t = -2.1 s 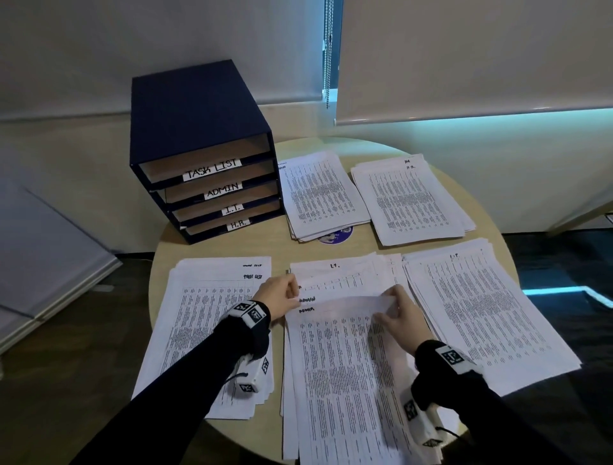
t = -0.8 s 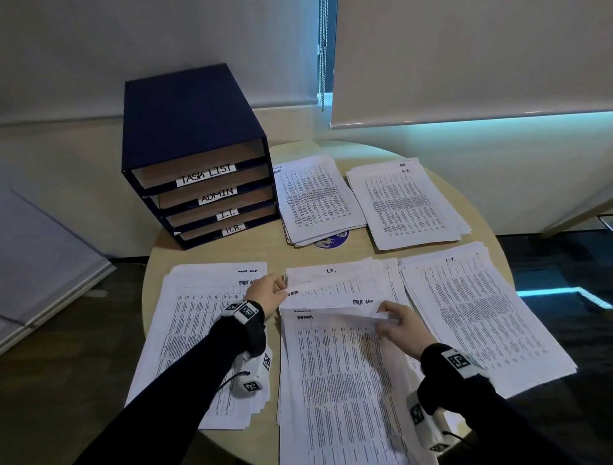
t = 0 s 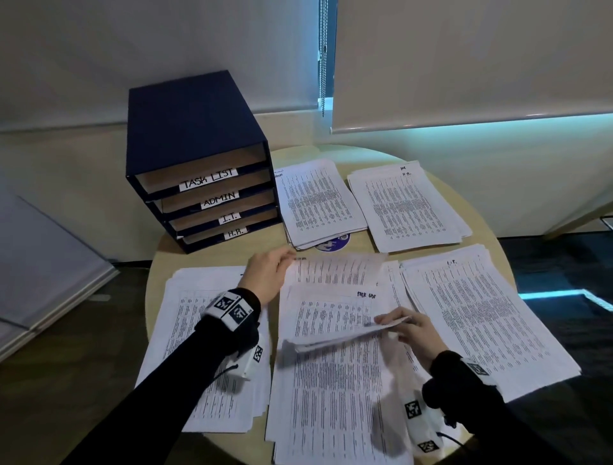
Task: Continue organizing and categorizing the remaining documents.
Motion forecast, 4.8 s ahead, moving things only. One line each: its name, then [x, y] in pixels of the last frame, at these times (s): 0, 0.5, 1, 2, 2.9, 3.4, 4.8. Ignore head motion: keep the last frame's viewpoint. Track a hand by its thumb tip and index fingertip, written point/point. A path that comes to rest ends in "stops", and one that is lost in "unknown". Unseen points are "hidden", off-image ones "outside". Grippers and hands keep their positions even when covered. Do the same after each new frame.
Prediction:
bunch of printed sheets marked ADMIN: [343, 379] [367, 391] [354, 380] [340, 386] [344, 386] [344, 388] [349, 344]
single printed sheet marked ADMIN: [335, 271] [281, 170] hidden hidden hidden hidden hidden
left hand: [290, 256]/[296, 253] [190, 148]/[195, 144] [294, 289]/[295, 290] [289, 301]/[292, 300] [294, 296]/[296, 295] [286, 291]/[292, 292] [309, 279]/[292, 268]
right hand: [388, 330]/[385, 327] [417, 317]/[419, 309] [386, 318]/[379, 311] [373, 326]/[376, 330] [378, 320]/[384, 320] [377, 325]/[380, 326] [391, 294]/[388, 281]

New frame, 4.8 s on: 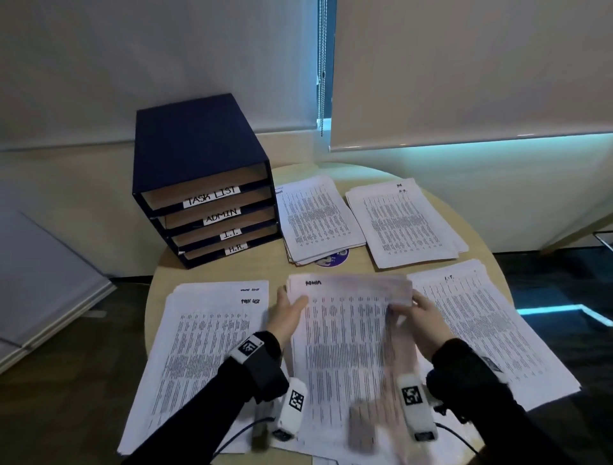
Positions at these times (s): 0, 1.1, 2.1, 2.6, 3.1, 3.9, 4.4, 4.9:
bunch of printed sheets marked ADMIN: [349, 360] [336, 255] [318, 222] stops
bunch of printed sheets marked TASK LIST: hidden hidden [329, 365] [324, 377] [325, 383] [348, 390] [344, 388] [346, 393]
left hand: [309, 293]/[293, 282] [302, 277]/[297, 278] [314, 320]/[317, 293] [318, 324]/[312, 295] [317, 308]/[313, 290] [303, 304]/[302, 300] [306, 311]/[307, 312] [307, 306]/[306, 300]
right hand: [390, 308]/[387, 296] [365, 305]/[366, 300] [373, 261]/[366, 259] [377, 341]/[388, 327] [374, 331]/[385, 337] [386, 334]/[387, 335] [373, 327]/[380, 336] [380, 338]/[383, 335]

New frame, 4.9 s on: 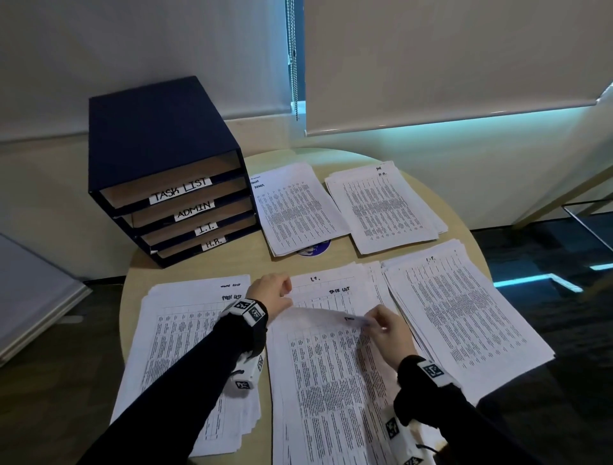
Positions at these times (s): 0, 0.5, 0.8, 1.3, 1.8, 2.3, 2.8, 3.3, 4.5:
bunch of printed sheets marked TASK LIST: [333, 383] [331, 383] [331, 383] [331, 385] [330, 385] [330, 390] [333, 388] [339, 379] [305, 252]
left hand: [290, 299]/[288, 293] [293, 304]/[295, 299] [299, 296]/[294, 310] [300, 303]/[293, 301] [303, 304]/[300, 303] [313, 307]/[303, 313] [300, 302]/[292, 302] [308, 320]/[299, 310] [254, 244]/[242, 226]
right hand: [365, 325]/[368, 322] [359, 324]/[363, 323] [355, 318]/[361, 323] [360, 326]/[366, 316] [354, 320]/[364, 322] [356, 322]/[362, 326] [361, 321]/[371, 301] [372, 317]/[381, 316] [358, 266]/[378, 256]

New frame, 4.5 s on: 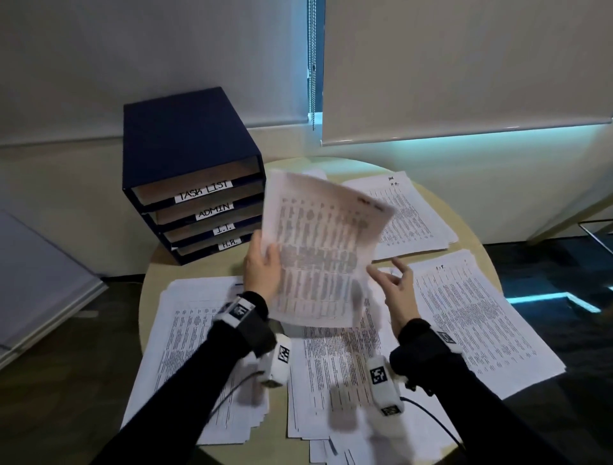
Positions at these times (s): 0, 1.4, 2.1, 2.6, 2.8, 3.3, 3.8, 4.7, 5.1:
bunch of printed sheets marked TASK LIST: [321, 251] [209, 345] stops
bunch of printed sheets marked I.T.: [337, 369] [351, 371] [365, 387] [351, 386] [354, 387] [354, 396] [379, 390] [376, 388] [374, 385]
left hand: [271, 244]/[261, 227] [310, 316]/[308, 290] [296, 297]/[300, 297] [310, 311]/[312, 305] [300, 321]/[318, 318] [319, 304]/[316, 323] [292, 319]/[296, 315] [320, 306]/[332, 281] [324, 307]/[328, 293]
right hand: [370, 269]/[388, 261] [398, 343]/[398, 332] [403, 351]/[398, 349] [394, 351]/[390, 342] [382, 354]/[394, 330] [382, 349]/[385, 346] [409, 329]/[399, 318] [404, 336]/[403, 337] [401, 337]/[398, 331]

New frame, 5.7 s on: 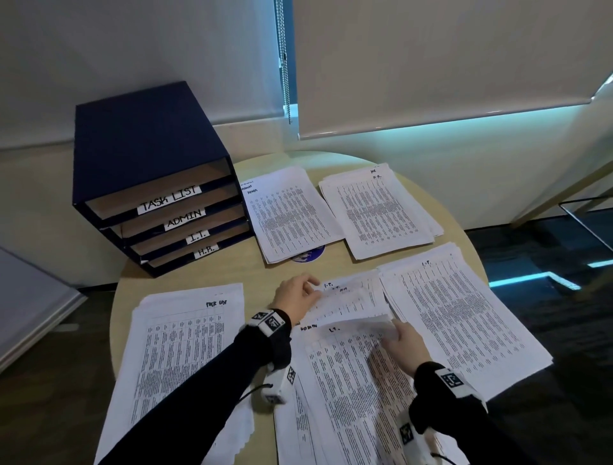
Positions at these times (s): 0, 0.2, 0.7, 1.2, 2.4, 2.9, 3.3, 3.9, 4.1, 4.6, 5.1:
bunch of printed sheets marked I.T.: [359, 391] [359, 391] [356, 388] [358, 391] [383, 372] [332, 383] [329, 376] [325, 289] [315, 248] [306, 250] [368, 290]
single printed sheet marked I.T.: [330, 285] [333, 286] [349, 294] [340, 311] [297, 332] hidden hidden hidden hidden hidden hidden
left hand: [320, 291]/[318, 284] [321, 285]/[317, 286] [321, 295]/[329, 287] [316, 305]/[328, 300] [272, 275]/[268, 282] [290, 318]/[300, 315] [302, 312]/[294, 313] [282, 239]/[269, 201] [275, 229]/[261, 211] [271, 252]/[266, 254] [315, 282]/[310, 281]
right hand: [387, 335]/[384, 336] [386, 335]/[384, 336] [384, 338]/[382, 336] [382, 340]/[380, 339] [400, 308]/[409, 309] [355, 321]/[348, 308] [356, 319]/[358, 322] [376, 271]/[375, 258] [361, 252]/[359, 240] [343, 263]/[343, 248] [416, 270]/[412, 268]

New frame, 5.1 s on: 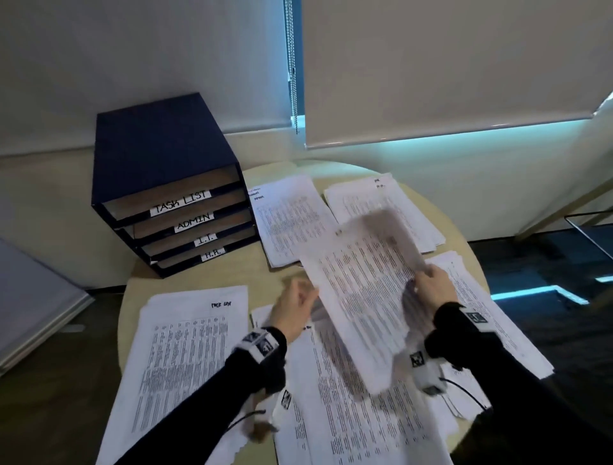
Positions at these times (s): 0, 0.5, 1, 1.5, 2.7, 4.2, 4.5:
bunch of printed sheets marked I.T.: [369, 292] [456, 334] stops
bunch of printed sheets with handwritten corner labels: [369, 417] [369, 417] [341, 394] [345, 408] [329, 404] [344, 395] [344, 389]
left hand: [317, 285]/[313, 284] [316, 352]/[311, 323] [305, 351]/[287, 347] [277, 340]/[281, 330] [303, 332]/[295, 330] [309, 328]/[313, 314] [310, 329]/[313, 315]
right hand: [417, 276]/[413, 275] [477, 303]/[494, 291] [360, 324]/[364, 313] [374, 321]/[368, 323] [364, 333]/[363, 336] [384, 336]/[381, 348] [383, 344]/[377, 345]

